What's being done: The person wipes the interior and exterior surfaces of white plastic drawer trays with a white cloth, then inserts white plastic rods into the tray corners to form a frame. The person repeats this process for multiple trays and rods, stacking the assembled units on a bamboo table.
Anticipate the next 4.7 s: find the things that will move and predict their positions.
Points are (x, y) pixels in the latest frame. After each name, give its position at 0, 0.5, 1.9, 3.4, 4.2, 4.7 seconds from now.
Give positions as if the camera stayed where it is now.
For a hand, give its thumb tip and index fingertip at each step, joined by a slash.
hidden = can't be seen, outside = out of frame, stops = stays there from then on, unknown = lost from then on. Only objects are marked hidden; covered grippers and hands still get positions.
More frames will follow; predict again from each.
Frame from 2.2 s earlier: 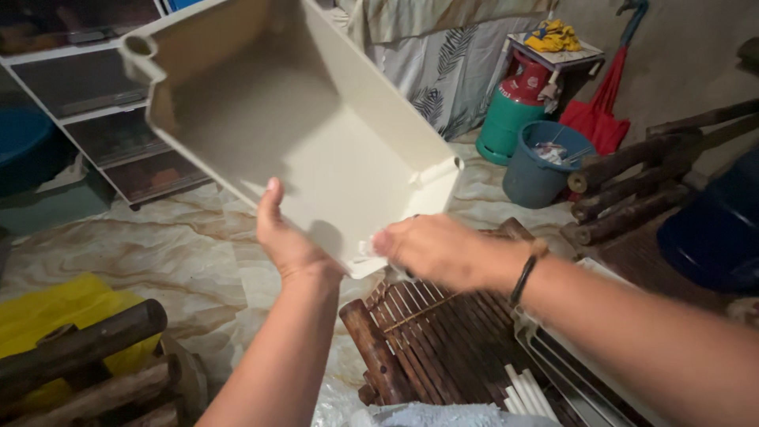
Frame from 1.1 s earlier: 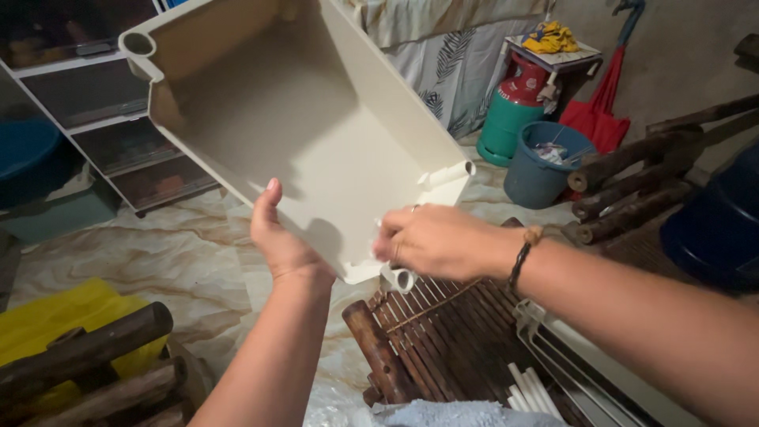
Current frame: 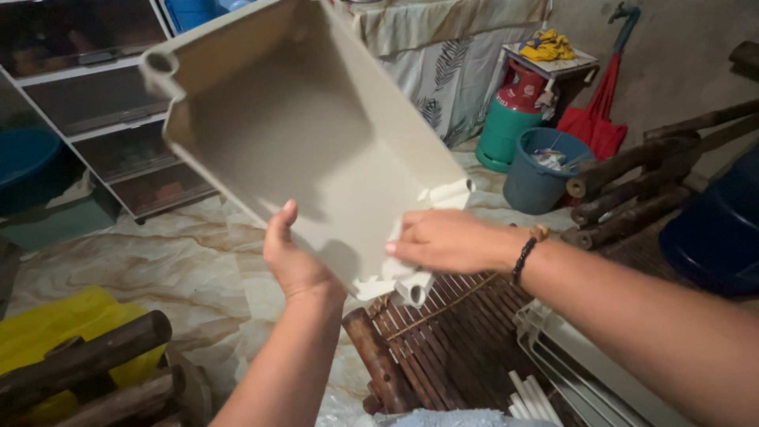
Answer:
white plastic drawer tray: (308, 148) (297, 138) (334, 178) (388, 211) (493, 291) (494, 297)
white wiping cloth: (395, 251) (405, 228) hidden (473, 120) (376, 165) (369, 173)
left hand: (288, 205)/(307, 194) (282, 191)/(308, 172) (296, 215)/(318, 207) (339, 251)/(361, 227) (397, 242)/(412, 251) (364, 259)/(365, 218)
right hand: (391, 250)/(417, 262) (400, 219)/(419, 230) (370, 259)/(415, 277) (503, 57)/(462, 97) (392, 176)/(361, 156) (394, 172)/(376, 158)

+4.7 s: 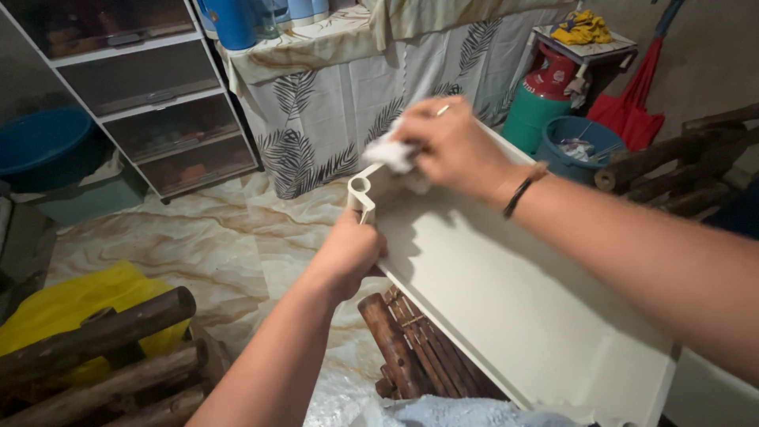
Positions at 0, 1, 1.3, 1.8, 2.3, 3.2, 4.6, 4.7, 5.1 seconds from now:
white plastic drawer tray: (516, 285) (506, 276) (492, 286) (467, 236) (537, 224) (497, 215) (447, 162) (424, 152) (407, 137)
white wiping cloth: (394, 154) (458, 139) (512, 212) (546, 201) (427, 152) hidden (354, 203) (354, 210) (383, 214)
left hand: (385, 242)/(386, 200) (384, 246)/(384, 198) (369, 265)/(362, 217) (364, 206)/(346, 193) (386, 184)/(383, 178) (369, 185)/(357, 185) (308, 151)/(311, 143) (289, 144)/(293, 137) (292, 115)/(289, 112)
right hand: (419, 154)/(401, 139) (473, 145)/(469, 127) (532, 205)/(532, 206) (567, 189)/(553, 162) (423, 148)/(427, 131) (397, 229)/(377, 218) (373, 224)/(355, 216) (373, 240)/(361, 223) (385, 246)/(392, 246)

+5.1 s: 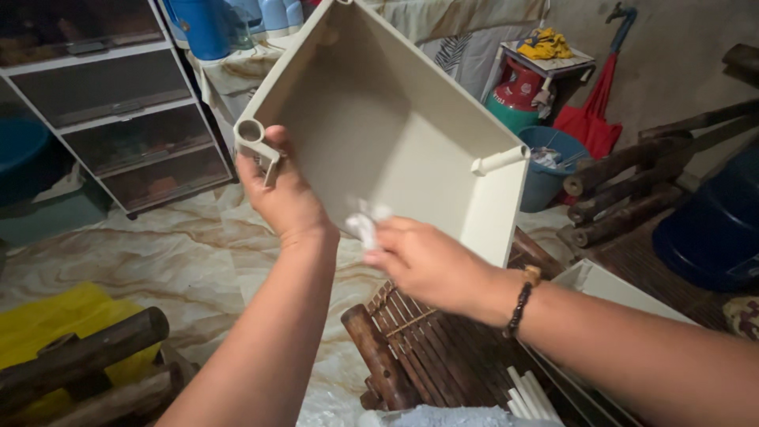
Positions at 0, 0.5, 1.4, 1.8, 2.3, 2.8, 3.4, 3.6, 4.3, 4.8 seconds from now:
white plastic drawer tray: (385, 148) (373, 164) (432, 244) (469, 246) (431, 236) (419, 234) (422, 240) (443, 207) (450, 217) (486, 208)
white wiping cloth: (364, 225) (440, 211) (460, 167) (472, 142) (428, 142) (390, 156) (462, 155) (549, 177) (526, 130) (459, 136)
left hand: (269, 128)/(265, 125) (272, 114)/(267, 117) (394, 201)/(395, 199) (468, 242)/(457, 206) (429, 203)/(406, 172) (405, 213)/(384, 183) (402, 222)/(383, 194) (393, 204)/(386, 171) (357, 232)/(375, 199) (428, 252)/(386, 158)
right hand: (368, 258)/(374, 258) (449, 209)/(443, 216) (510, 270)/(467, 246) (482, 185)/(450, 158) (457, 183)/(444, 169) (423, 198)/(409, 180) (476, 176)/(468, 168) (553, 157)/(535, 153) (508, 138)/(494, 139) (455, 158)/(450, 153)

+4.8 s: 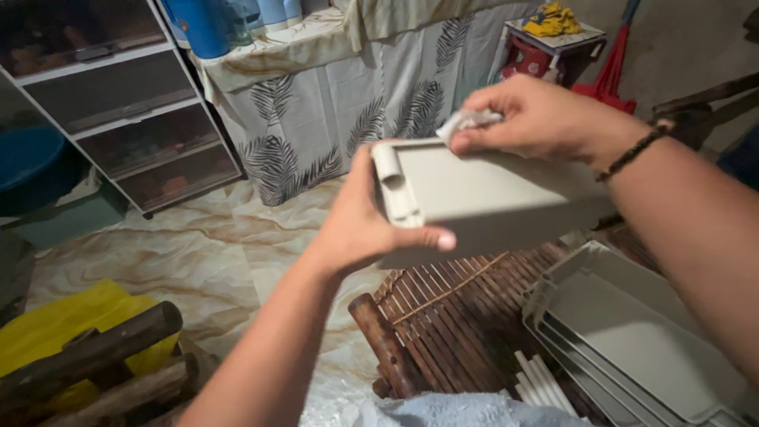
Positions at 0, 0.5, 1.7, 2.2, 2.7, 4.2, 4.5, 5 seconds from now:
white plastic drawer tray: (492, 196) (479, 184) (436, 197) (434, 166) (496, 202) (463, 178) (451, 179) (442, 165)
white wiping cloth: (465, 123) (452, 139) (468, 112) (594, 146) (524, 115) (486, 101) (442, 127) (441, 109)
left hand: (432, 240)/(391, 148) (444, 204)/(387, 156) (401, 200)/(348, 169) (333, 192)/(322, 158) (447, 268)/(380, 171) (397, 149)/(377, 139) (363, 167)/(356, 161) (351, 164)/(339, 157)
right hand: (461, 146)/(456, 141) (472, 162)/(462, 144) (487, 119)/(479, 124) (581, 90)/(557, 95) (508, 131)/(510, 137) (476, 139)/(468, 133) (450, 168)/(447, 163) (456, 146)/(448, 119)

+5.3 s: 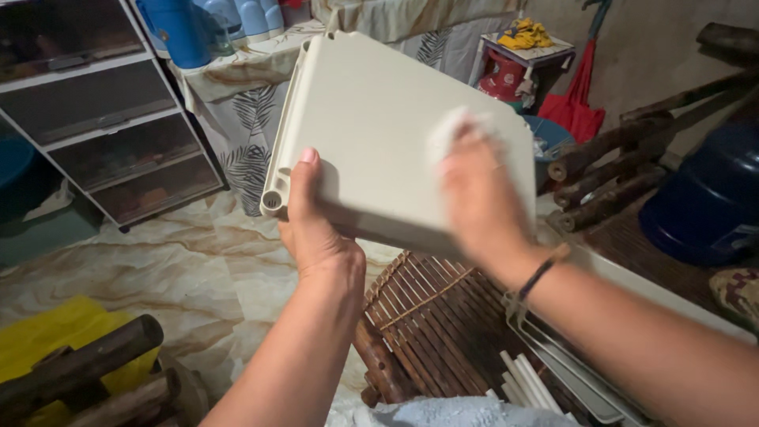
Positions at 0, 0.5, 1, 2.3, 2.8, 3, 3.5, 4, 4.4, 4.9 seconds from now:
white plastic drawer tray: (397, 148) (394, 143) (418, 152) (471, 165) (495, 187) (518, 182) (629, 289) (625, 296) (617, 292) (611, 297)
white wiping cloth: (453, 133) (503, 134) (463, 89) hidden hidden (586, 273) (563, 316) (545, 306) (538, 305) (530, 297)
left hand: (307, 158)/(307, 161) (288, 151)/(291, 155) (319, 152)/(319, 154) (470, 256)/(437, 188) (427, 251)/(429, 187) (421, 268)/(380, 197) (405, 404)/(393, 352) (398, 407)/(387, 388) (398, 408)/(389, 373) (399, 404)/(390, 369)
right hand: (445, 171)/(444, 167) (496, 152)/(497, 140) (462, 117)/(459, 97) (586, 100)/(560, 108) (560, 212)/(549, 222) (571, 227)/(562, 228) (549, 306)/(569, 313) (538, 317)/(549, 317) (557, 307)/(545, 299) (520, 309)/(528, 304)

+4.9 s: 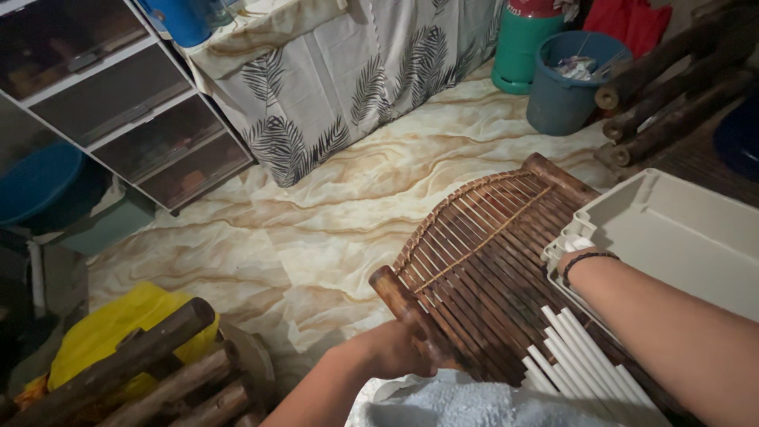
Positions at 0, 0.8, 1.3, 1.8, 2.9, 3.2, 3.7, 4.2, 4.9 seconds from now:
white plastic drawer tray: (676, 249) (746, 268) stops
white wiping cloth: (575, 246) (609, 302) (639, 411) outside (597, 393) (588, 363) (617, 187) (608, 100) (496, 121)
white plastic rod: hidden hidden hidden hidden (533, 274) (519, 227) (510, 196) (469, 173) (459, 182)
white plastic rod: hidden hidden hidden hidden (576, 334) (560, 291) (589, 201) (504, 158) (494, 154)
left hand: (430, 375)/(420, 337) (434, 372)/(430, 351) outside/(506, 394) outside/(510, 409) (567, 375)/(538, 385) (560, 290)/(567, 299) (534, 206)/(543, 229) (485, 172)/(503, 188) (471, 165)/(498, 188)
right hand: (564, 259)/(573, 253) (613, 282)/(599, 286) (627, 403)/(640, 394) (629, 426)/(623, 411) (564, 364)/(565, 347) (548, 328)/(539, 307) (609, 145)/(585, 156) (624, 54)/(590, 69) (503, 85)/(481, 89)

